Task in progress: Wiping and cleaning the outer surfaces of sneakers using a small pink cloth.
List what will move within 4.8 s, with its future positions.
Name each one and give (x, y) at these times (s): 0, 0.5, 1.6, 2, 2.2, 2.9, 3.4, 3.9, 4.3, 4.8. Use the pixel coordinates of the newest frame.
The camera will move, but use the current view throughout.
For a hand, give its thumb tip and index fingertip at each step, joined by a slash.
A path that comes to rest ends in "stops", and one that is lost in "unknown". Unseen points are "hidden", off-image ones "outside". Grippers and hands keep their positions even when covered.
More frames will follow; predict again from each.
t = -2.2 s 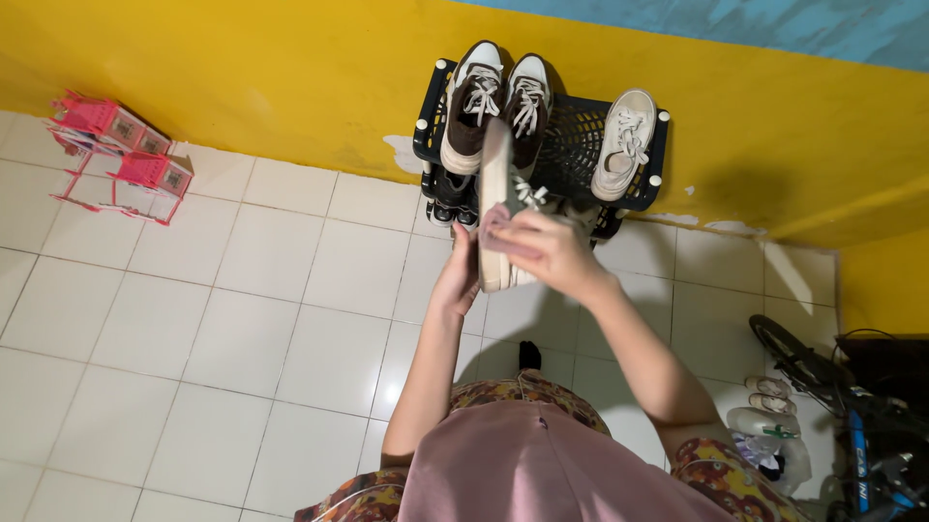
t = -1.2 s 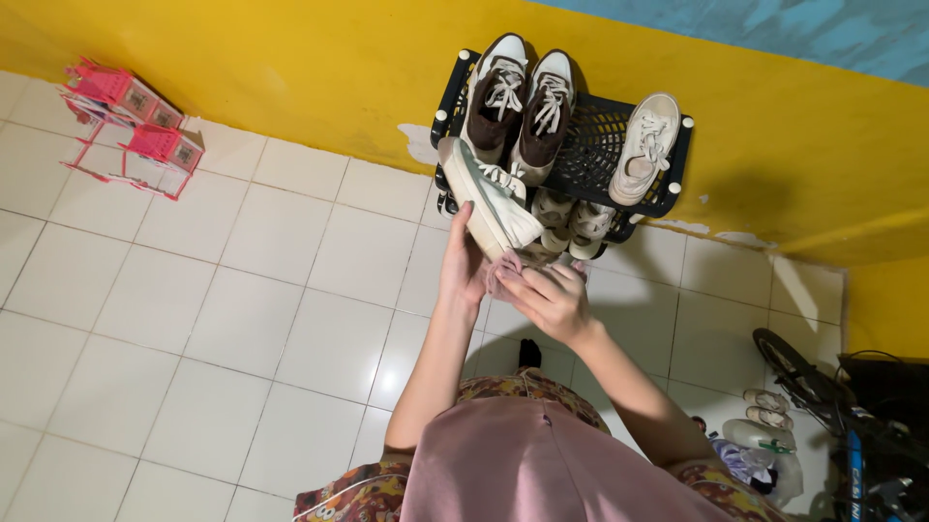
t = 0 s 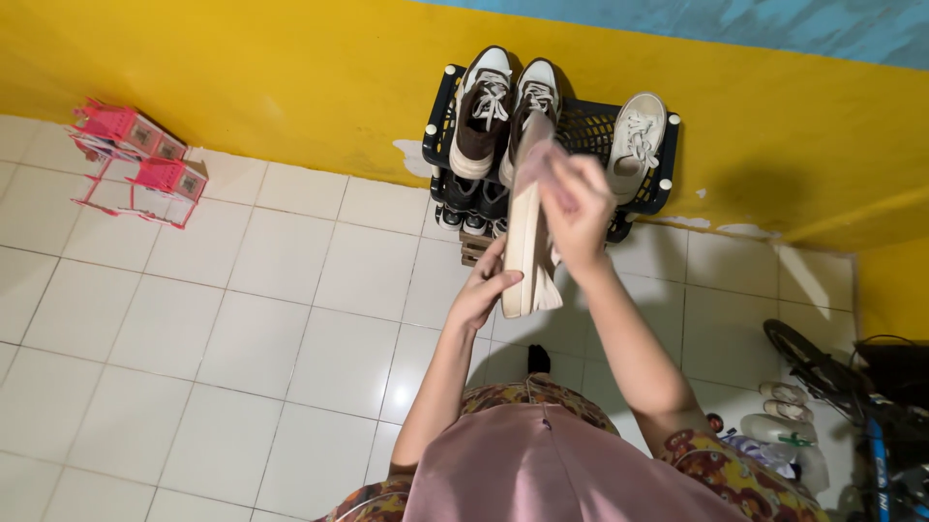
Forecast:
cream canvas sneaker: (528, 232) (525, 233) (484, 210) (496, 212) (490, 205) (482, 197) (467, 199) (472, 192) (469, 201) (489, 205)
small pink cloth: (540, 162) (584, 143) (574, 208) (512, 209) (502, 266) (498, 267) (507, 262) (547, 277) (544, 282) (537, 276)
left hand: (519, 273)/(517, 231) (475, 265)/(517, 248) (447, 251)/(484, 234) (478, 253)/(499, 244) (474, 242)/(498, 239) (465, 229)/(494, 230) (457, 227)/(482, 226) (483, 266)/(467, 215) (489, 276)/(466, 219) (481, 232)/(492, 226)
right hand: (546, 175)/(547, 153) (580, 161)/(587, 138) (572, 206)/(563, 184) (509, 229)/(502, 203) (521, 281)/(501, 267) (514, 278)/(495, 264) (521, 274)/(508, 256) (534, 259)/(517, 228) (520, 273)/(528, 251) (515, 256)/(534, 237)

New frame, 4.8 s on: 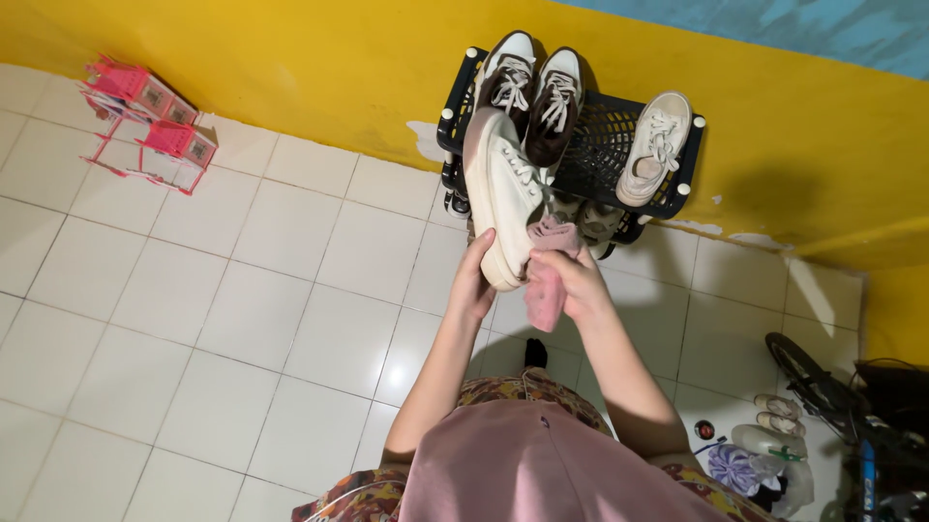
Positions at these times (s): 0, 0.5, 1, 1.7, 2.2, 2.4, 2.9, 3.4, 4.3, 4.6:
cream canvas sneaker: (504, 196) (520, 237) (516, 229) (505, 234) (498, 224) (484, 225) (471, 221) (472, 223) (519, 223) (551, 218)
small pink cloth: (549, 273) (553, 234) (558, 230) (531, 225) (527, 227) (582, 223) (587, 223) (547, 231) (641, 212) (600, 232)
left hand: (495, 223)/(505, 217) (490, 219)/(457, 209) (543, 258)/(503, 201) (495, 240)/(465, 204) (460, 239)/(435, 206) (437, 241)/(415, 212) (410, 247)/(402, 235) (416, 240)/(411, 233) (451, 239)/(436, 221) (517, 239)/(484, 219)
right hand: (528, 251)/(548, 232) (535, 223)/(535, 198) (527, 213)/(533, 199) (540, 244)/(531, 227) (533, 247)/(520, 226) (587, 236)/(580, 216) (587, 235)/(584, 214) (544, 244)/(544, 221) (638, 224)/(644, 206) (590, 243)/(592, 219)

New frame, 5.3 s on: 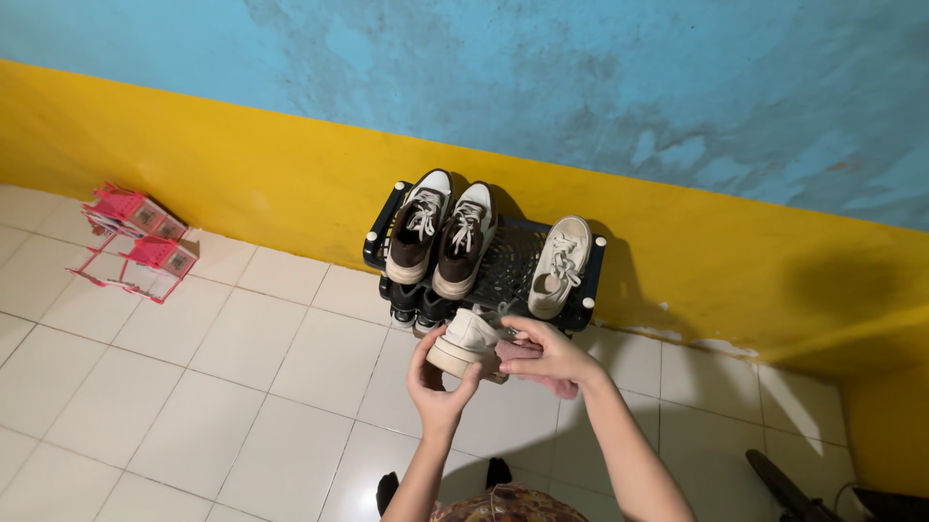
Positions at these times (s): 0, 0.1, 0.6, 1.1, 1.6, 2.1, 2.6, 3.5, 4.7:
cream canvas sneaker: (472, 344) (479, 343) (496, 330) (486, 301) (496, 269) (506, 260) (508, 261) (507, 267) (500, 265)
small pink cloth: (528, 361) (532, 356) (533, 333) (550, 315) (535, 325) (533, 326) (537, 328) (541, 338) (604, 386)
left hand: (477, 363)/(446, 332) (486, 363)/(453, 332) (492, 396)/(483, 337) (486, 380)/(495, 361) (495, 337)/(503, 314) (501, 319)/(506, 299) (493, 311)/(500, 301) (494, 318)/(500, 308) (557, 322)/(530, 298)
right hand: (507, 368)/(501, 322) (510, 355)/(506, 331) (517, 343)/(514, 332) (535, 322)/(538, 281) (525, 327)/(534, 316) (537, 331)/(536, 314) (540, 334)/(539, 315) (545, 339)/(542, 315) (618, 358)/(604, 360)

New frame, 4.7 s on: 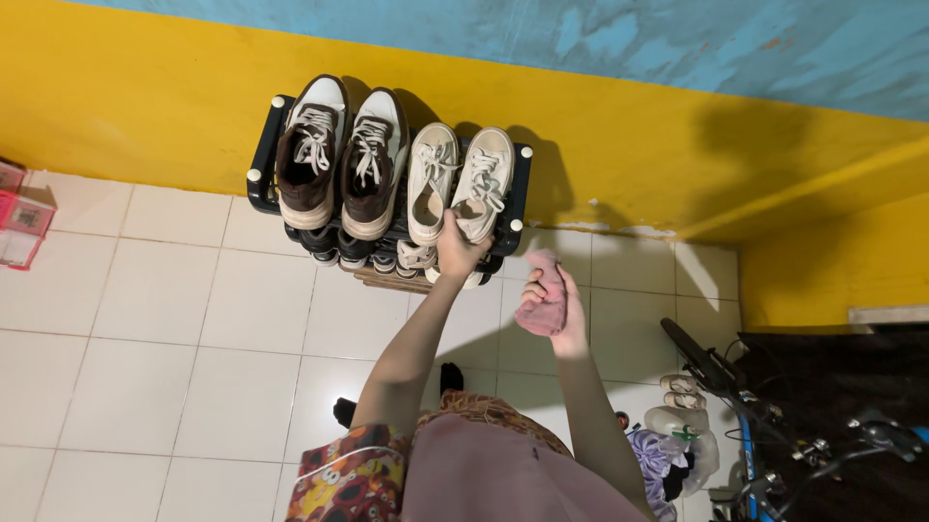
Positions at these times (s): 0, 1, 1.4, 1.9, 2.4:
cream canvas sneaker: (480, 186) (449, 276) (443, 286) (431, 299) (404, 298)
small pink cloth: (543, 296) (480, 271) (484, 270) (531, 233) (500, 236)
left hand: (493, 238)/(461, 217) (443, 342)/(404, 315) (449, 365)/(408, 348) (429, 379)/(382, 365) (379, 371)/(356, 369)
right hand: (555, 267)/(541, 271) (476, 276)/(473, 267) (481, 274)/(484, 258) (524, 237)/(533, 227) (497, 243)/(505, 227)

